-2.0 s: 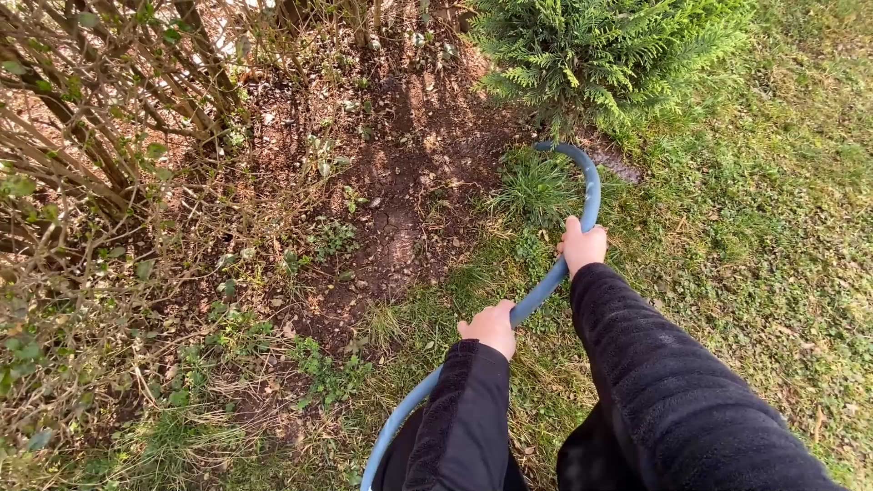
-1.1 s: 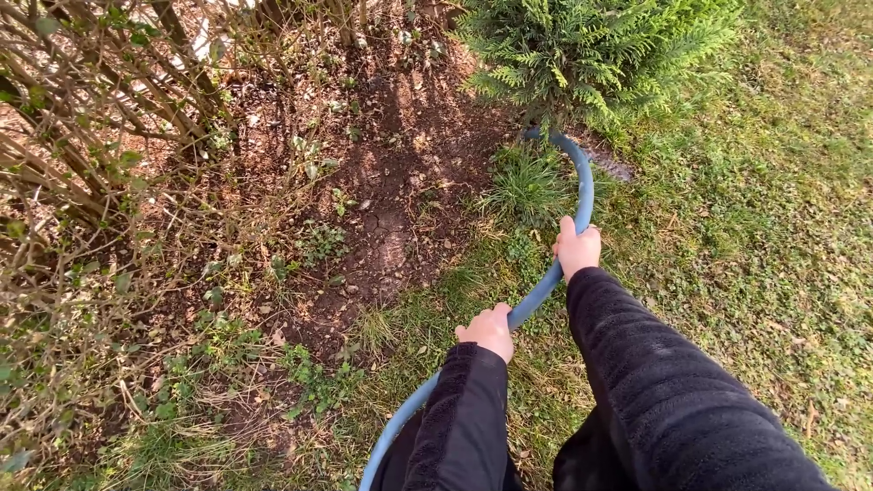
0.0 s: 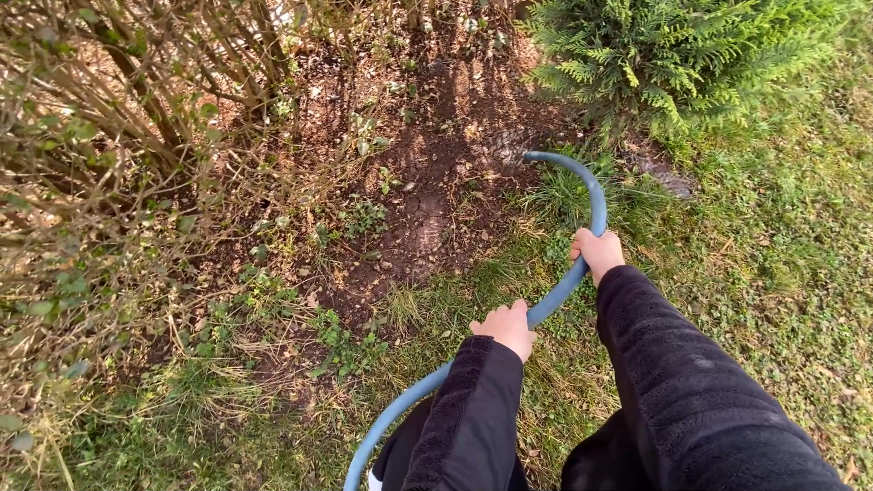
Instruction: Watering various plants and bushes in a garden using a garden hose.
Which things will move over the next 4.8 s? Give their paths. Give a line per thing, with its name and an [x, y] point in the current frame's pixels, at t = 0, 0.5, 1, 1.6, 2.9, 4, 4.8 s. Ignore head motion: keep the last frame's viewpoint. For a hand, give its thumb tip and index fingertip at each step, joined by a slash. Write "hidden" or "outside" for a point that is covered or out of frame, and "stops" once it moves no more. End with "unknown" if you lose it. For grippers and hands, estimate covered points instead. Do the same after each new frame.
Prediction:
blue garden hose: [561, 292] [546, 294] [528, 294] [509, 294] [489, 291] [493, 286] [491, 264]
left hand: [529, 333]/[524, 315] [524, 331]/[514, 320] [509, 335]/[499, 324] [497, 336]/[481, 327] [481, 336]/[458, 328] [491, 332]/[463, 325] [510, 292]/[487, 296]
right hand: [578, 238]/[578, 241] [553, 233]/[558, 240] [530, 229]/[539, 234] [508, 213]/[508, 224] [481, 211]/[481, 219] [486, 206]/[485, 212] [480, 209]/[482, 209]

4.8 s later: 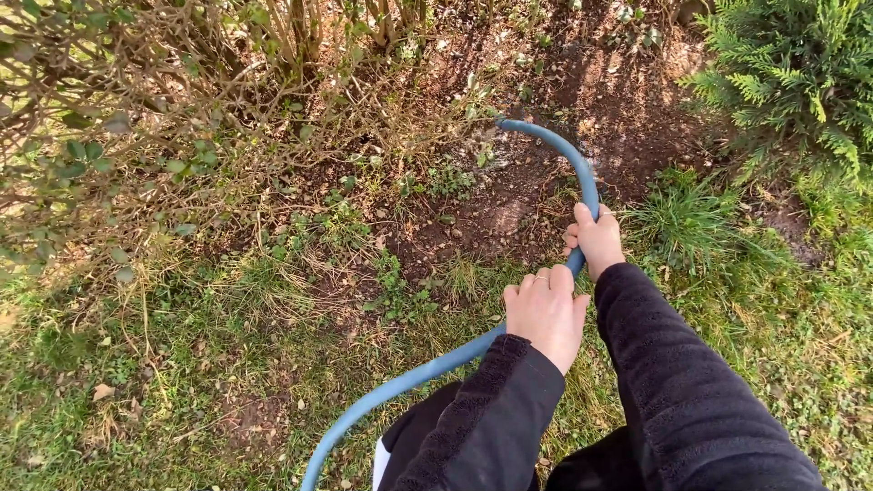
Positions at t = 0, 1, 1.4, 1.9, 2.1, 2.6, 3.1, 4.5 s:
blue garden hose: [574, 265] [533, 316] [581, 348] [585, 361] [587, 369] [632, 419] [780, 457] hidden
left hand: [589, 299]/[564, 295] [637, 289]/[643, 280] [617, 364]/[637, 381] outside outside outside outside outside
right hand: [579, 206]/[580, 207] [540, 254]/[552, 231] [571, 292]/[583, 266] [588, 278]/[602, 235] [587, 271]/[605, 231] [642, 238]/[646, 181] outside unknown

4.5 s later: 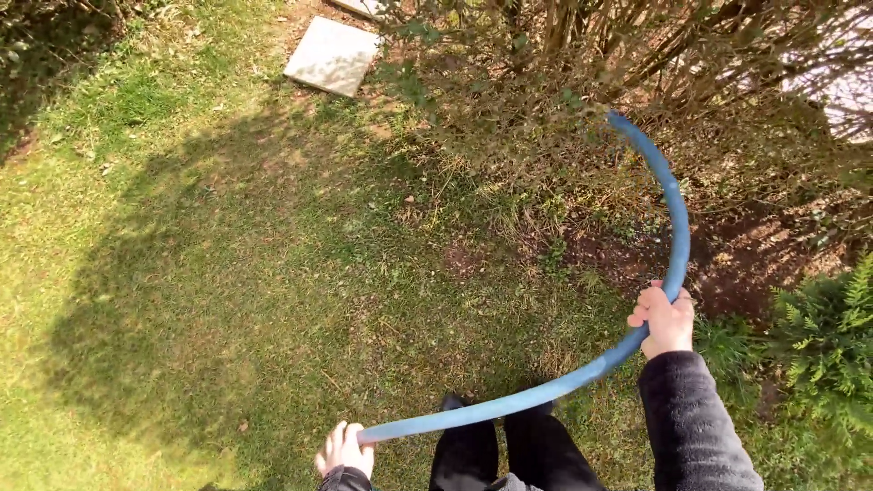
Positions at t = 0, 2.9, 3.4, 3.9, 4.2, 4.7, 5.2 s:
blue garden hose: [607, 361] outside outside outside outside outside outside
right hand: [645, 294]/[656, 286] outside outside outside outside outside outside

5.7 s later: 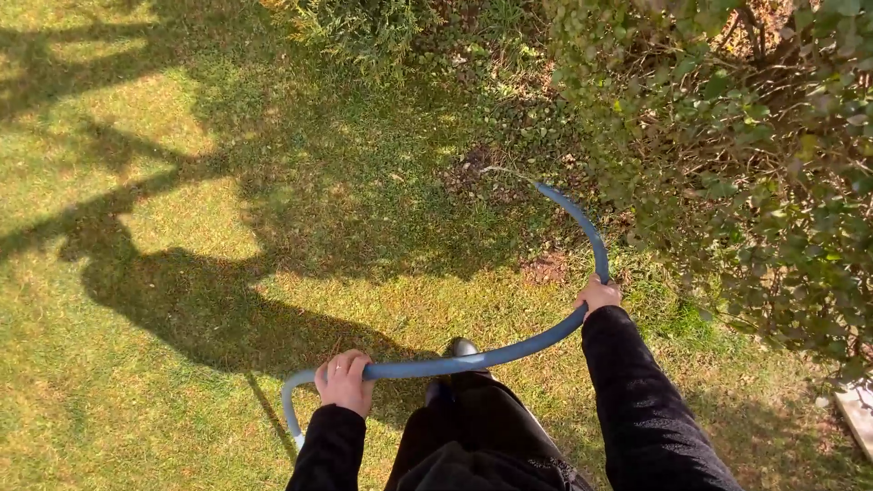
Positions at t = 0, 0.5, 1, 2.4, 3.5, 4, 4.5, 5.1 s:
blue garden hose: [525, 348] [516, 341] [480, 332] [461, 321] [465, 293] [461, 251] [420, 203] [385, 69]
left hand: [369, 379]/[369, 365] [358, 368]/[361, 352] [329, 356]/[334, 342] [324, 342]/[328, 331] [317, 339]/[318, 325] [317, 336]/[309, 329] [267, 269]/[261, 265] [223, 54]/[218, 71]
right hand: [578, 294]/[588, 282] [566, 304]/[572, 288] [548, 266]/[548, 271] [531, 261]/[531, 262] [510, 240]/[510, 246] [505, 169]/[506, 176] [455, 109]/[455, 119] [445, 20]/[449, 25]

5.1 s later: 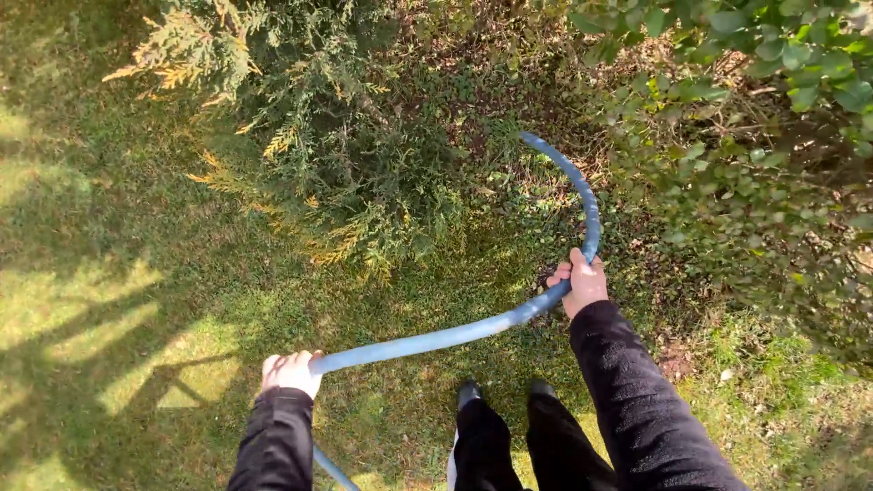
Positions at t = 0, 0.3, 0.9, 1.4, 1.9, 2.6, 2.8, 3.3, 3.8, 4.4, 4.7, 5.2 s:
blue garden hose: [518, 315] [546, 311] [557, 297] [538, 275] [541, 290] [550, 304] [548, 305] [554, 308] [553, 309] stops
left hand: [319, 356]/[315, 368] [385, 370]/[369, 353] [453, 338]/[451, 312] [472, 299]/[457, 278] [497, 317]/[494, 311] [521, 329]/[503, 330] [520, 326]/[502, 330] [527, 334]/[510, 331] [519, 335]/[510, 333] [519, 331]/[509, 334] [514, 335]/[507, 334] [515, 338]/[504, 334]
right hand: [573, 252]/[580, 257] [593, 229]/[595, 229] [578, 210]/[580, 202] [561, 206]/[567, 202] [549, 216]/[547, 214] [556, 225]/[555, 218] stops

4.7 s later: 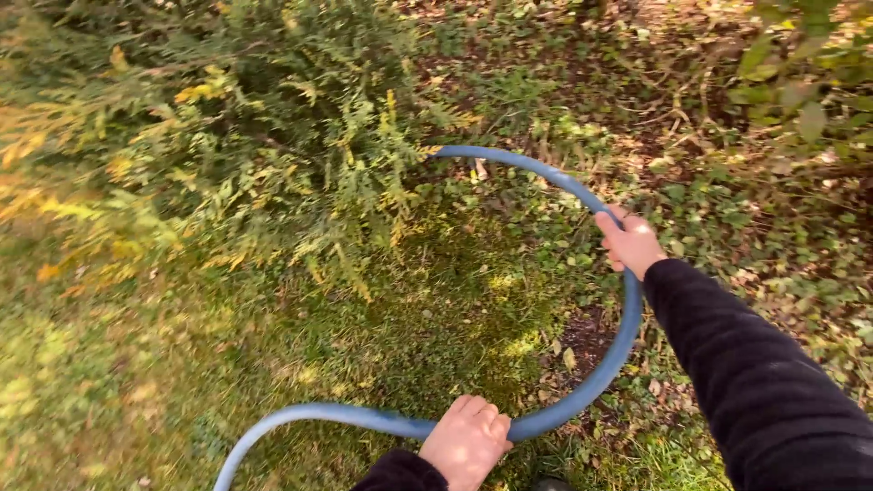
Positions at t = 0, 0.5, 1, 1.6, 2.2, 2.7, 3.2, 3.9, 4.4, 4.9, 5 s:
blue garden hose: [587, 393] [585, 393] [606, 401] [585, 390] [598, 414] [580, 413] stops
left hand: [512, 444]/[496, 439] [513, 448]/[490, 437] [521, 467]/[502, 448] [502, 449]/[483, 436] [513, 473]/[498, 449] [489, 462]/[485, 460] [497, 472]/[489, 467] [494, 479]/[486, 473] [492, 487]/[487, 472] [493, 474]/[489, 463] [497, 467]/[488, 464]
right hand: [599, 216]/[602, 206] [595, 216]/[597, 206] [604, 216]/[603, 218] [601, 194]/[600, 181] [590, 223]/[595, 213] [553, 230]/[557, 218] [556, 240]/[557, 227] [542, 235]/[547, 218] [545, 235]/[546, 219] [559, 232]/[565, 218] [561, 234]/[567, 220]

